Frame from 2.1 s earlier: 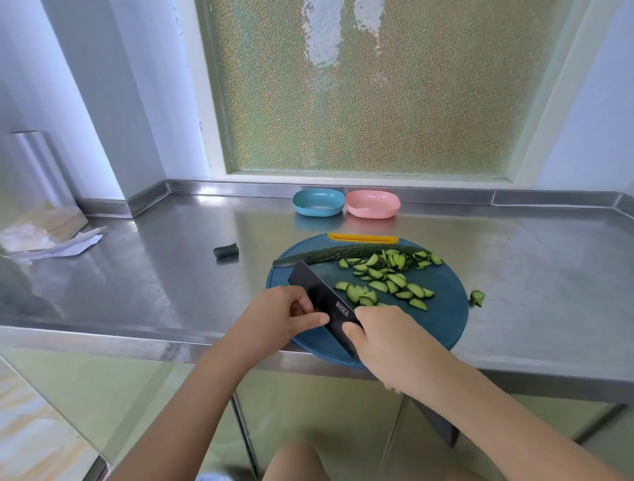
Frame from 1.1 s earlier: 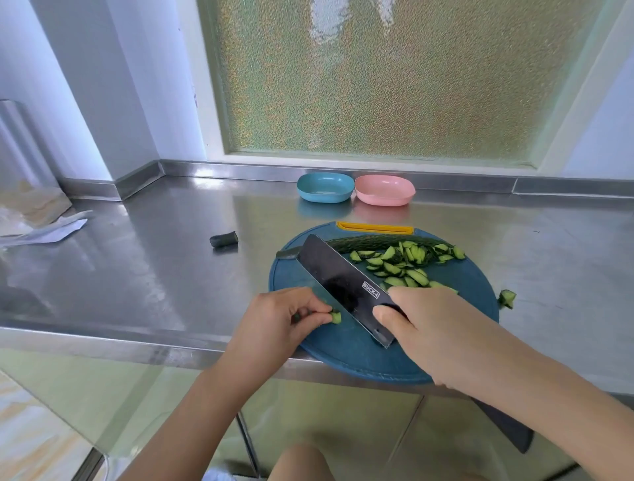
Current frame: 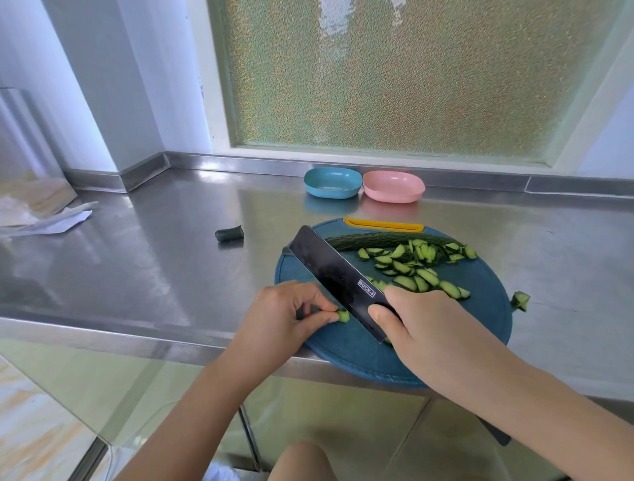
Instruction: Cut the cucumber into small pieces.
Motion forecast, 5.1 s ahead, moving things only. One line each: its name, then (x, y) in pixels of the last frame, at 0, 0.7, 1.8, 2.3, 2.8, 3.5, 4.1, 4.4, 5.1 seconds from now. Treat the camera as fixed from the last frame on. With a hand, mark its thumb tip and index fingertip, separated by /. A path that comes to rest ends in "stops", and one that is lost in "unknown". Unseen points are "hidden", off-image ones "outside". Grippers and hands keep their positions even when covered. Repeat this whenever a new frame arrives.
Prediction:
black kitchen knife: (352, 283) (348, 281) (337, 289) (359, 297) (429, 247) (462, 279) (464, 312) (446, 339) (406, 273)
long cucumber half: (371, 240) (371, 240) (371, 240) (371, 240) (371, 240) (371, 240) (385, 239) (387, 237) (361, 204)
pile of cucumber slices: (413, 265) (413, 265) (413, 265) (413, 265) (413, 265) (413, 265) (413, 265) (413, 265) (414, 249)
left hand: (342, 315)/(339, 312) (342, 313)/(335, 311) (340, 313)/(335, 312) (339, 318)/(337, 317) (308, 244)/(322, 219) (438, 335)/(429, 256) (342, 234)/(345, 215) (362, 244)/(352, 237) (336, 210)/(327, 217)
right hand: (366, 298)/(398, 323) (362, 296)/(394, 319) (349, 301)/(377, 318) (374, 311)/(397, 331) (448, 260)/(473, 264) (533, 318)/(526, 287) (497, 311)/(553, 330) (483, 342)/(531, 348) (430, 275)/(472, 274)

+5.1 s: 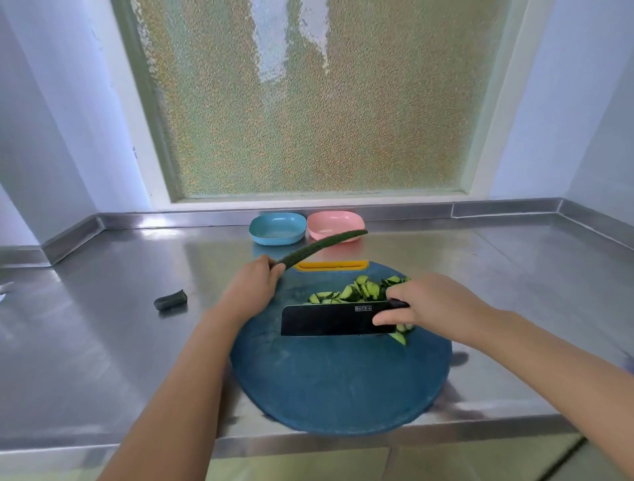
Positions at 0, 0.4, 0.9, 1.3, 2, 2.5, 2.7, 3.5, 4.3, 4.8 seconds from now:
black kitchen knife: (350, 318) (334, 296) (408, 332) (396, 320) (350, 293) (332, 283) (327, 281) (388, 297) (436, 306) (447, 330)
long cucumber half: (302, 253) (302, 250) (303, 263) (304, 256) (293, 254) (287, 248) (285, 247) (311, 253) (290, 319) (311, 328)
pile of cucumber slices: (355, 294) (359, 280) (342, 296) (345, 294) (326, 280) (314, 269) (313, 267) (340, 280) stops
left hand: (279, 261)/(273, 268) (278, 261)/(272, 266) (283, 267)/(274, 264) (282, 264)/(276, 264) (272, 265)/(266, 266) (265, 261)/(266, 269) (264, 260)/(266, 268) (291, 263)/(290, 253) (362, 327)/(365, 295) (388, 335)/(395, 316)
right hand: (371, 318)/(408, 311) (354, 294)/(392, 284) (431, 324)/(465, 321) (415, 314)/(441, 299) (373, 291)/(398, 272) (350, 281)/(380, 266) (346, 280)/(375, 266) (410, 296)/(448, 305) (471, 315)/(483, 332) (475, 358)/(454, 320)

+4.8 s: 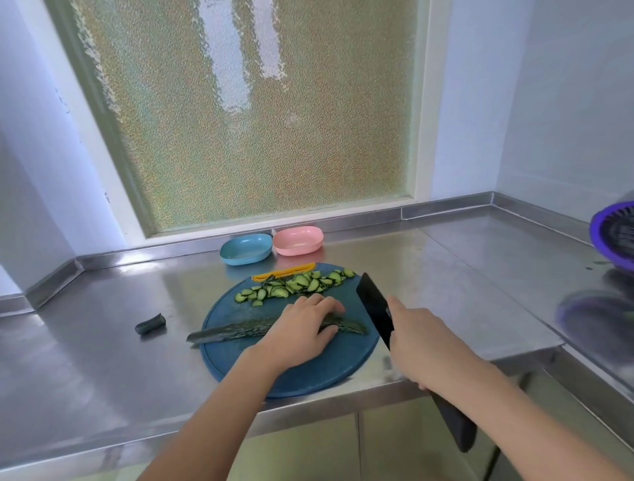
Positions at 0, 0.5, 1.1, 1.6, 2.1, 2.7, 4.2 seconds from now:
black kitchen knife: (379, 311) (370, 302) stops
left hand: (338, 325)/(344, 308) (345, 310)/(364, 297) (345, 306)/(366, 294) (346, 305)/(366, 292) (345, 306)/(364, 291) (346, 305)/(366, 293) (347, 307)/(360, 294)
right hand: (400, 330)/(385, 303) (380, 322)/(372, 283) (383, 316)/(375, 278) (375, 323)/(377, 279) (390, 309)/(376, 292) (375, 322)/(376, 284) (383, 319)/(374, 282)

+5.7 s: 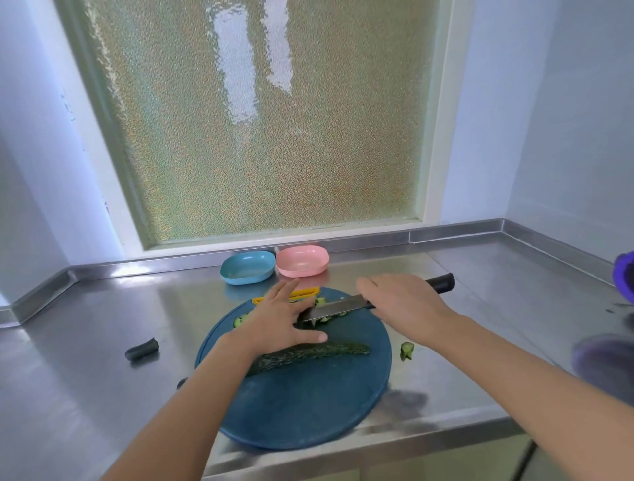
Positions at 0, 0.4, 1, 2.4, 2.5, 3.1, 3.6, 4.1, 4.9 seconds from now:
black kitchen knife: (348, 304) (376, 305) (366, 288) (306, 305) (303, 306) (285, 310) (357, 327) (378, 286) (397, 276)
long cucumber half: (280, 358) (280, 358) (272, 359) (228, 324) (228, 325) (225, 324) (285, 342) (292, 362) hidden
pile of cucumber slices: (312, 311) (312, 311) (312, 311) (270, 322) (269, 323) (256, 328) (275, 320) stops
single cucumber slice: hidden hidden hidden hidden hidden hidden (347, 319) (379, 324) (380, 324)
left hand: (331, 340)/(319, 293) (318, 341)/(316, 312) (255, 385)/(257, 347) (219, 336)/(237, 345) (219, 336)/(238, 346) (215, 334)/(236, 346) (276, 352)/(263, 376) (285, 372)/(277, 364) (369, 323)/(373, 310)
right hand: (376, 298)/(369, 295) (403, 313)/(410, 314) (395, 313)/(386, 297) (330, 334)/(325, 314) (328, 335)/(321, 311) (304, 351)/(303, 312) (373, 338)/(364, 337) (396, 297)/(385, 295) (410, 286)/(399, 272)

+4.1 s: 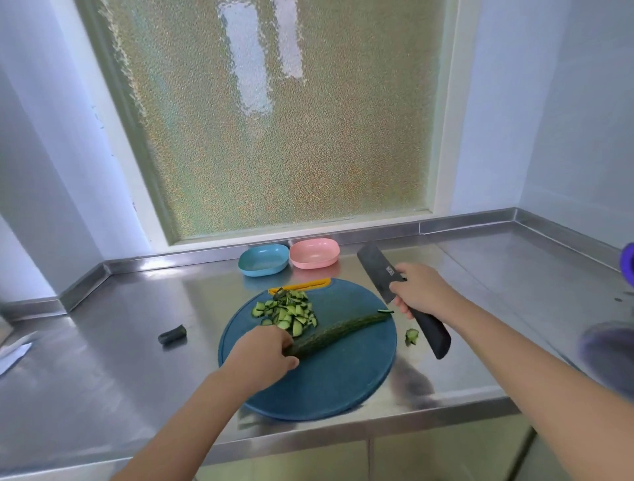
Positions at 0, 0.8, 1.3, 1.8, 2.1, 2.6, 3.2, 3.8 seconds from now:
black kitchen knife: (383, 277) (402, 267) (398, 269) (378, 282) (373, 294) (371, 299) stops
long cucumber half: (304, 346) hidden hidden (299, 347) (291, 352) (290, 357) stops
left hand: (298, 354)/(291, 347) (376, 311)/(380, 299) (363, 307)/(362, 310) (293, 285)/(298, 289) (351, 311)/(352, 302) (348, 310)/(359, 289) stops
right hand: (400, 287)/(391, 285) (414, 276)/(404, 263) (412, 280)/(399, 271) (395, 289)/(381, 287) (386, 302)/(373, 280) (385, 301)/(373, 276) (380, 307)/(372, 280) (387, 309)/(376, 277)

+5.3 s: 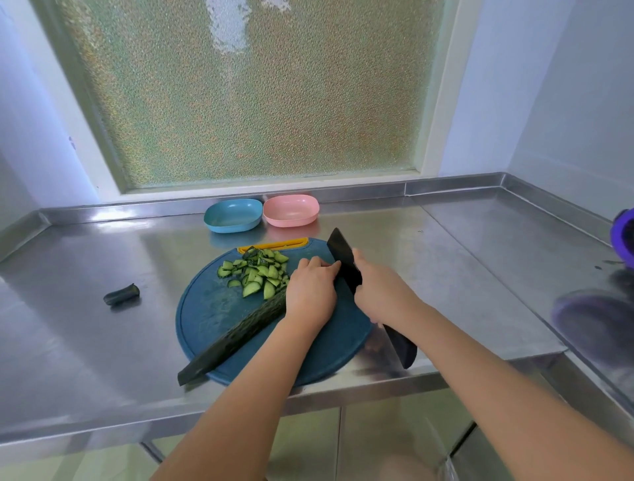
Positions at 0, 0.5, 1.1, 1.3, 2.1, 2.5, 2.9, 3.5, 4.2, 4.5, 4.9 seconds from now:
left hand: (326, 272)/(338, 251) (326, 271)/(336, 255) (326, 271)/(339, 255) (325, 271)/(334, 260) (324, 270)/(338, 252) (323, 270)/(334, 257) (323, 270)/(335, 258) (322, 270)/(332, 263) (324, 269)/(332, 268) (324, 270)/(335, 263) (324, 269)/(333, 259)
right hand: (362, 286)/(355, 241) (366, 285)/(358, 240) (370, 284)/(360, 240) (367, 285)/(358, 243) (361, 290)/(356, 243) (365, 284)/(356, 241) (367, 286)/(351, 249) (366, 279)/(352, 253) (353, 287)/(346, 250) (363, 284)/(346, 257) (363, 282)/(352, 256)

